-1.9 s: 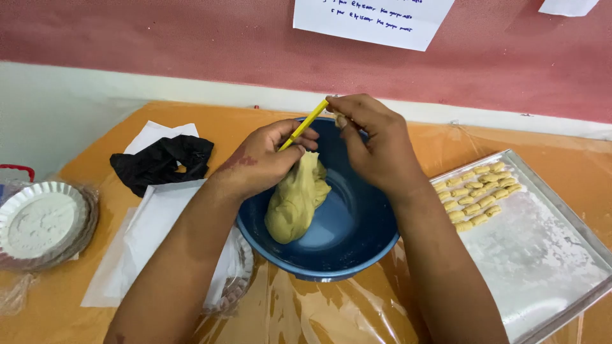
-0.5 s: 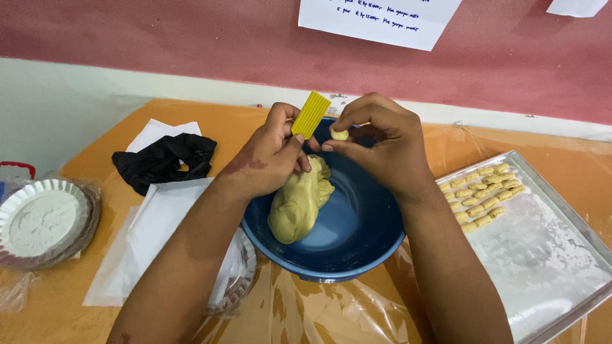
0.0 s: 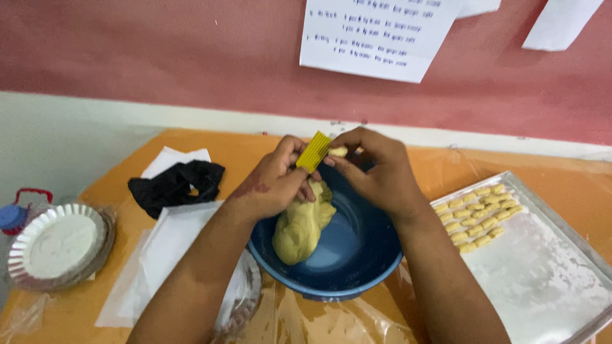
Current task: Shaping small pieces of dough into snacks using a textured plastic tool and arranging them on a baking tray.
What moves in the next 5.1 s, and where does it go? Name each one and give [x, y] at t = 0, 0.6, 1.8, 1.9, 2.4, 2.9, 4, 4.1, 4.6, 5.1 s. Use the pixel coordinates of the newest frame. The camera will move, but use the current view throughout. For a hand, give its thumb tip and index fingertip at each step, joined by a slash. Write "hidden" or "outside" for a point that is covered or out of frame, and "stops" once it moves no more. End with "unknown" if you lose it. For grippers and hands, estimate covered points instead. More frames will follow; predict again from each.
yellow ridged plastic paddle: [312, 156] [310, 156] [308, 153] [307, 155] [306, 159] [307, 164] [299, 166] [300, 165] [299, 167] [303, 162]
small piece of dough: [338, 151] [344, 140] [320, 154] [320, 156] [322, 162] [324, 163] [318, 155] stops
left hand: [306, 169]/[312, 156] [302, 169]/[312, 154] [319, 154]/[321, 167] [320, 156]/[321, 166] [317, 158]/[316, 176] [317, 166]/[323, 176] [317, 161]/[317, 167] [316, 166]/[315, 168] [314, 164]/[316, 172] [314, 161]/[313, 179]
right hand: [328, 159]/[332, 146] [339, 144]/[331, 122] [325, 156]/[322, 138] [326, 157]/[321, 150] [333, 148]/[322, 145] [335, 148]/[327, 156] [327, 159]/[319, 151] [331, 159]/[321, 149] [330, 151]/[319, 150] [332, 148]/[322, 147]

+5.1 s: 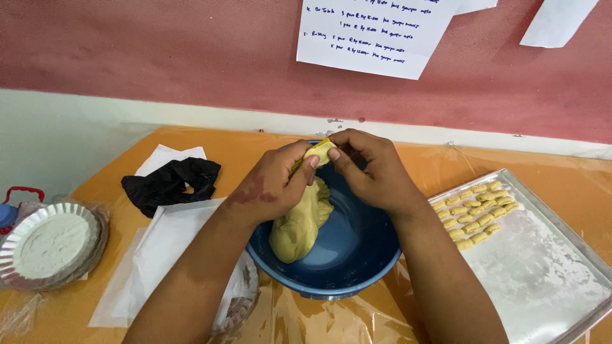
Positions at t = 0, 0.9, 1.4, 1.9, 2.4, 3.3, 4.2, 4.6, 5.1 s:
yellow ridged plastic paddle: [300, 161] [318, 152] [299, 168] [303, 159] [301, 159] [318, 153] [300, 169] [298, 169] [308, 163]
small piece of dough: [319, 154] [324, 160] [320, 157] [322, 151] [321, 152] [328, 160] stops
left hand: [312, 160]/[311, 178] [313, 155]/[310, 181] [317, 166]/[313, 179] [314, 159]/[318, 175] [313, 155]/[314, 177] [311, 157]/[324, 171] [316, 173]/[318, 174] [311, 162]/[314, 177] [309, 157]/[307, 182]
right hand: [330, 146]/[320, 146] [328, 155]/[318, 147] [325, 159]/[319, 155] [337, 147]/[323, 136] [331, 149]/[316, 136] [329, 157]/[322, 152] [338, 144]/[325, 149] stops

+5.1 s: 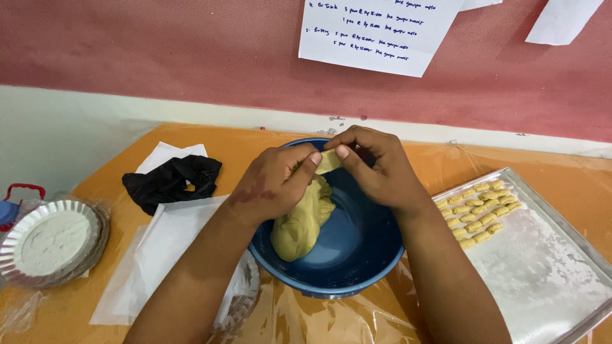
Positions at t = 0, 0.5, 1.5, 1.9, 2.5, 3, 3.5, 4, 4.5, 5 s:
yellow ridged plastic paddle: [311, 161] [296, 161] [303, 165] [309, 140] [323, 147] [324, 151] [322, 153] [326, 134] [317, 121] [322, 126]
small piece of dough: [328, 161] [317, 149] [326, 155] [332, 152] [326, 173] [325, 177] [323, 179] [326, 158] [321, 144] [324, 149]
left hand: [312, 155]/[309, 180] [313, 159]/[307, 167] [320, 170]/[318, 169] [314, 147]/[304, 137] [322, 158]/[324, 157] [325, 170]/[322, 169] [320, 163]/[318, 176] [325, 170]/[320, 181] [319, 157]/[323, 165] [323, 171]/[323, 168]
right hand: [338, 144]/[327, 149] [335, 151]/[329, 131] [336, 147]/[326, 137] [338, 150]/[334, 133] [328, 159]/[328, 145] [327, 155]/[330, 157] [324, 167]/[325, 159] [333, 154]/[331, 143] [327, 162]/[324, 151] [330, 157]/[327, 150]

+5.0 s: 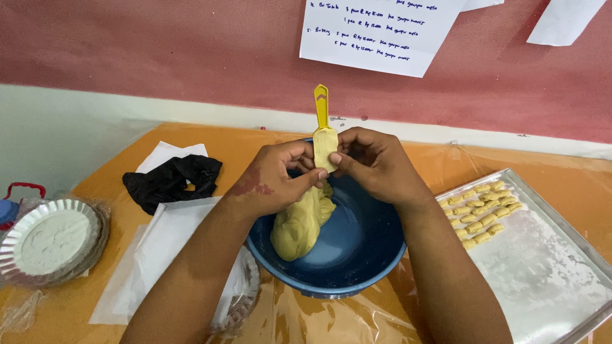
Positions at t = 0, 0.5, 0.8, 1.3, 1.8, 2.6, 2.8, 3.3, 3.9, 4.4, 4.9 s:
yellow ridged plastic paddle: [323, 126] [321, 150] [323, 153] [324, 151] [324, 146] [320, 117] [312, 128] [322, 125] [317, 143] [328, 138] [334, 143]
small piece of dough: [325, 149] [323, 173] [326, 177] [328, 174] [330, 169] [323, 139] [318, 151] [323, 148] [321, 165] stops
left hand: [324, 171]/[324, 168] [321, 152]/[320, 152] [325, 159]/[325, 158] [326, 162]/[326, 157] [327, 174]/[324, 177] [329, 160]/[322, 157] [317, 149]/[315, 149] [320, 163]/[317, 165] [323, 152]/[318, 156] [319, 155]/[328, 147] [325, 165]/[334, 140]
right hand: [331, 157]/[328, 150] [328, 160]/[330, 149] [329, 160]/[331, 156] [331, 154]/[331, 146] [334, 147]/[334, 141] [328, 158]/[328, 149] [325, 162]/[324, 156] [326, 158]/[325, 150] [327, 167]/[327, 164] [331, 156]/[332, 153] [329, 160]/[331, 158]

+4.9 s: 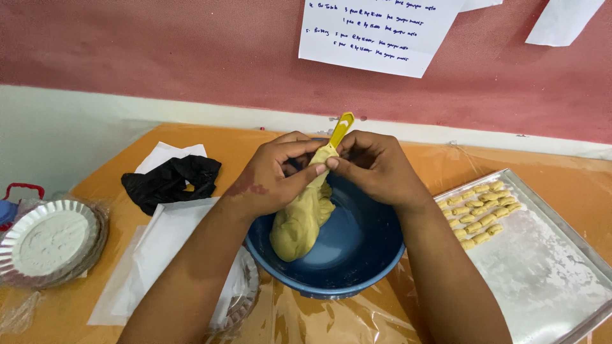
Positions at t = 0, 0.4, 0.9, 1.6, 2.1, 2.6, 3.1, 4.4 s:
yellow ridged plastic paddle: [333, 143] [331, 142] [322, 144] [319, 149] [321, 126] [315, 124] [330, 108] [323, 139]
small piece of dough: [321, 163] [320, 163] [319, 167] [317, 171] [321, 150] [317, 149] [326, 136] [326, 162]
left hand: [324, 165]/[333, 140] [321, 162]/[331, 139] [323, 162]/[326, 145] [319, 159]/[326, 150] [315, 155]/[321, 158] [316, 147]/[316, 157] [317, 160]/[318, 176] [322, 160]/[323, 158]
right hand: [328, 161]/[331, 158] [328, 154]/[326, 153] [325, 163]/[320, 150] [324, 165]/[322, 157] [330, 152]/[326, 144] [321, 164]/[318, 155] [329, 154]/[327, 145] [335, 154]/[332, 157]

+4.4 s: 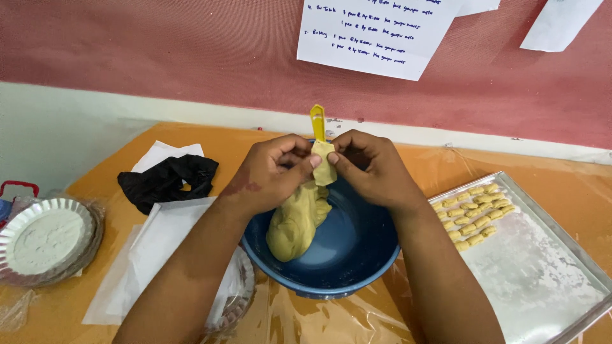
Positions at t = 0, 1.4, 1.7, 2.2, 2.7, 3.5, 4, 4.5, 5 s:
yellow ridged plastic paddle: [320, 140] [319, 138] [319, 132] [320, 137] [318, 147] [323, 152] [324, 145] [324, 130] [324, 128]
small piece of dough: [323, 162] [321, 160] [322, 153] [322, 158] [321, 170] [326, 175] [325, 166] [324, 154] [323, 152]
left hand: [319, 161]/[320, 159] [318, 166]/[310, 171] [320, 169]/[310, 180] [319, 166]/[309, 176] [318, 168]/[308, 175] [317, 168]/[309, 182] [322, 171]/[307, 182] [322, 169]/[308, 184] [319, 164]/[306, 171]
right hand: [332, 155]/[329, 158] [325, 162]/[323, 159] [325, 163]/[326, 161] [321, 167]/[322, 167] [326, 171]/[326, 174] [327, 159]/[329, 171] [329, 164]/[328, 168] [328, 162]/[327, 159] [324, 168]/[324, 161]

